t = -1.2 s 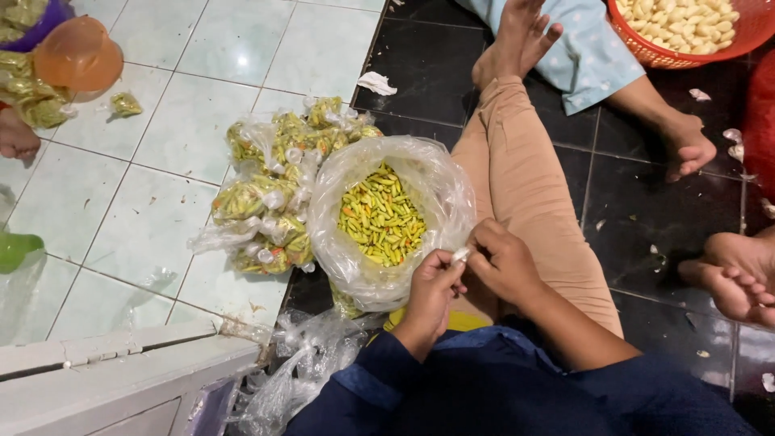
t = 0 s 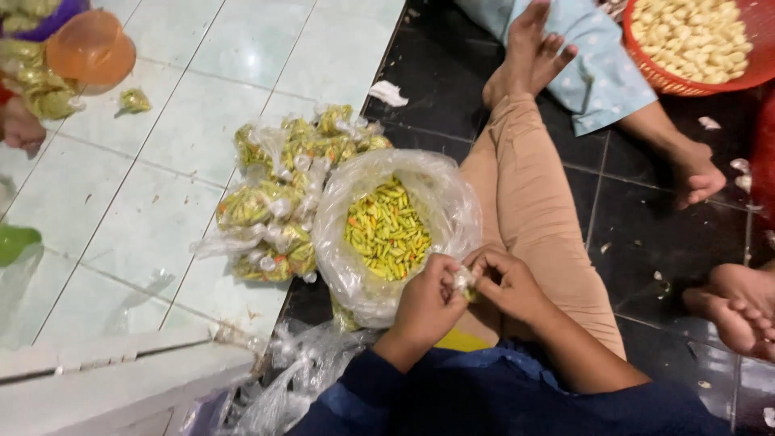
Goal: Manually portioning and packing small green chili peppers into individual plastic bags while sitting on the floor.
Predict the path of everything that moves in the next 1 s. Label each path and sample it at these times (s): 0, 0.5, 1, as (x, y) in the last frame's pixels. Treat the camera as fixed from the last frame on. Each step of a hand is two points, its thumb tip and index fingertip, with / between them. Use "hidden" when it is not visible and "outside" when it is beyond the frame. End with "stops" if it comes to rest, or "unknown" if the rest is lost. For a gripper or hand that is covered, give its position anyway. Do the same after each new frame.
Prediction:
small plastic bag of green chilies: (464, 283) (315, 132) hidden
left hand: (457, 296)/(453, 270) (315, 152)/(319, 121) (314, 189)/(308, 168)
right hand: (473, 279)/(479, 280) (499, 248)/(501, 248) (487, 253)/(489, 254)

